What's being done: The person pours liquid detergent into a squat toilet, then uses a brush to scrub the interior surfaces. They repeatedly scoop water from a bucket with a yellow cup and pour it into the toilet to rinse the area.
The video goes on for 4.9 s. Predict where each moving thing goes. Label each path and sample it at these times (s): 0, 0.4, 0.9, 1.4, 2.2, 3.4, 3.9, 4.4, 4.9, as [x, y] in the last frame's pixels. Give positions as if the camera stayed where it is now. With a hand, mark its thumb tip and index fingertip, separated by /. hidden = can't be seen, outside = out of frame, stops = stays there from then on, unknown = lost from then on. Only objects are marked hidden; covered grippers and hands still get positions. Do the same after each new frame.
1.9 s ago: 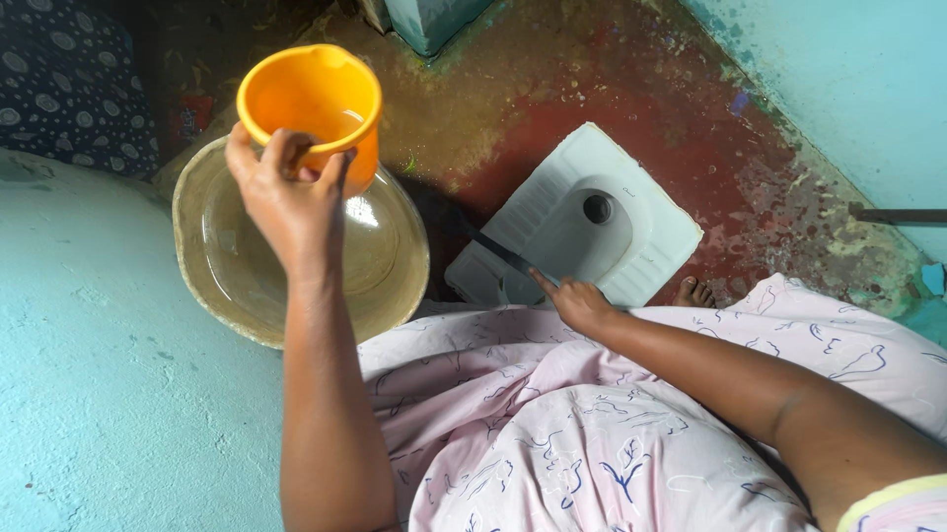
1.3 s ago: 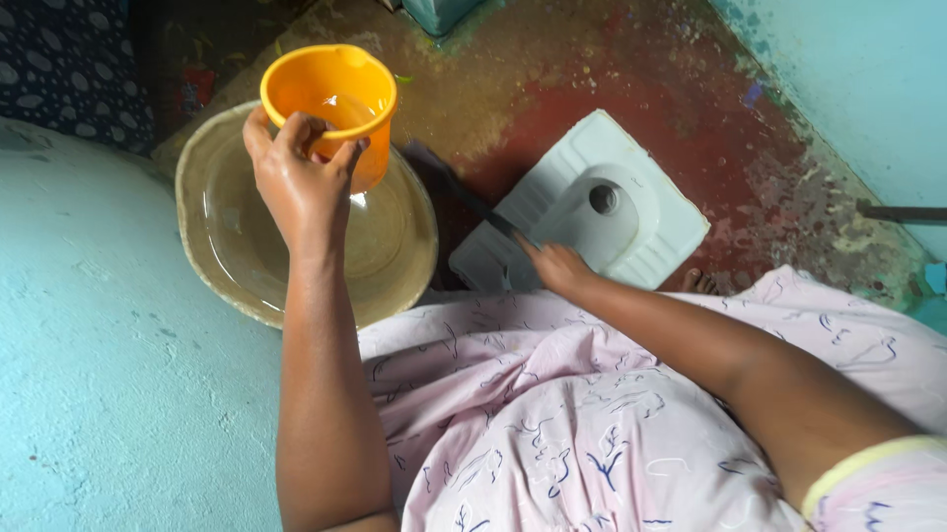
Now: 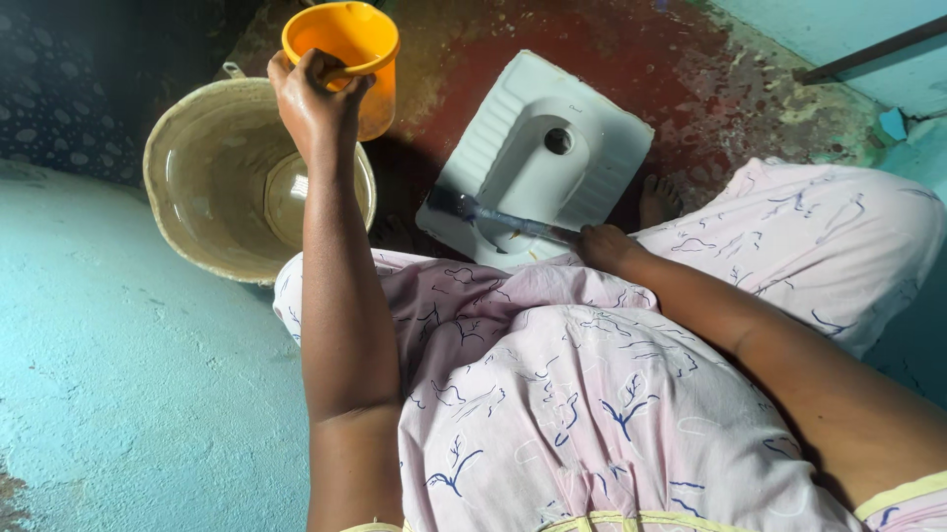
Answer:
yellow plastic mug: [346, 59] [372, 65] [387, 73] [381, 58] [377, 64] [495, 47] [572, 87] [482, 101] [465, 86]
toilet brush with purple bristles: [512, 223] [521, 194] [584, 111] [618, 111] [586, 110] [586, 128] [600, 151] [574, 157] [592, 131]
left hand: [367, 78]/[335, 66] [390, 87]/[358, 69] [403, 101]/[372, 79] [399, 91]/[372, 68] [395, 92]/[367, 68] [492, 68]/[471, 41] [568, 131]/[552, 94] [489, 140]/[465, 110] [473, 130]/[447, 101]
right hand: [578, 247]/[569, 236] [571, 239]/[557, 214] [611, 167]/[605, 137] [668, 161]/[659, 131] [632, 159]/[623, 127] [609, 172]/[607, 133] [605, 176]/[606, 136] [594, 202]/[585, 167] [615, 191]/[606, 158]

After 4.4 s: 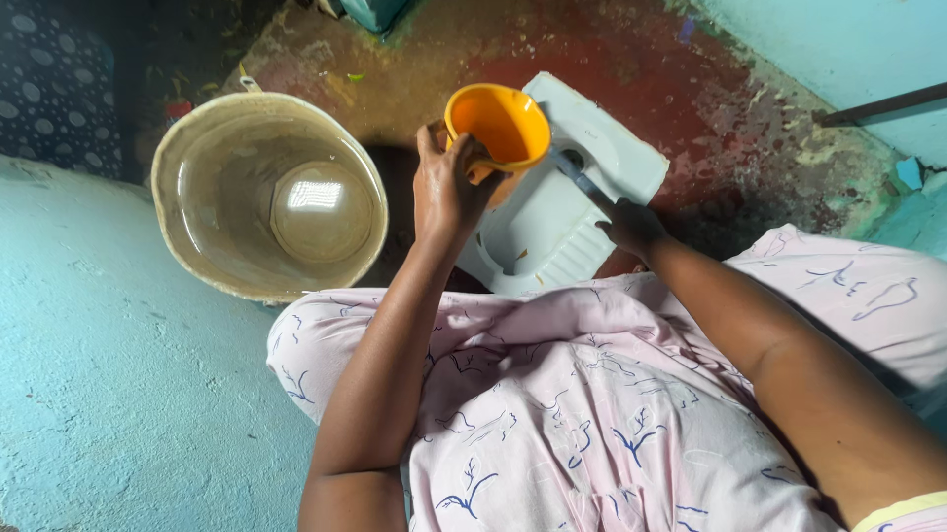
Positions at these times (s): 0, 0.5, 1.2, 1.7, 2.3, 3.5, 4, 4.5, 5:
yellow plastic mug: [497, 134] [481, 118] [477, 110] [477, 111] [484, 110] [493, 108] [494, 112] [488, 115] [484, 114]
toilet brush with purple bristles: [583, 182] [602, 157] [597, 245] [615, 226] [689, 191] [678, 185] [697, 164] [604, 211] [566, 238]
left hand: [503, 174]/[479, 142] [487, 162]/[461, 132] [489, 152]/[461, 124] [488, 150]/[457, 121] [489, 151]/[464, 127] [489, 151]/[470, 128] [491, 155]/[472, 133] [495, 154]/[473, 126] [493, 153]/[468, 124]
right hand: [601, 228]/[594, 192] [623, 218]/[615, 184] [664, 239]/[650, 233] [684, 228]/[660, 216] [779, 201]/[752, 185] [763, 207]/[742, 191] [770, 195]/[756, 175] [643, 242]/[636, 226] [599, 266]/[593, 249]

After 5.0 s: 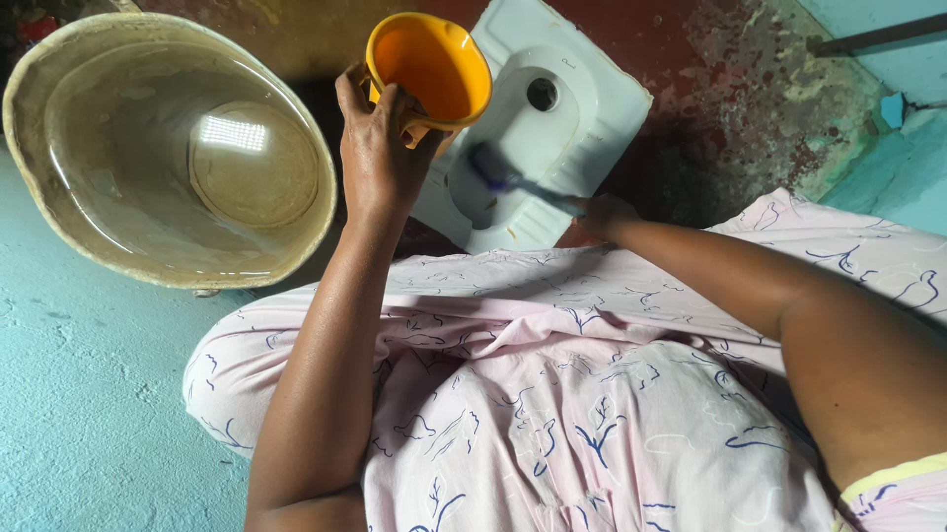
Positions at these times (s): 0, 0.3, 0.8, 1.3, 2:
toilet brush with purple bristles: [537, 191] [517, 162] [520, 213] [557, 156] [558, 77]
right hand: [572, 223]/[566, 201] [531, 203]/[534, 188] [555, 240]/[544, 212] [578, 202]/[584, 201] [582, 142]/[592, 137]

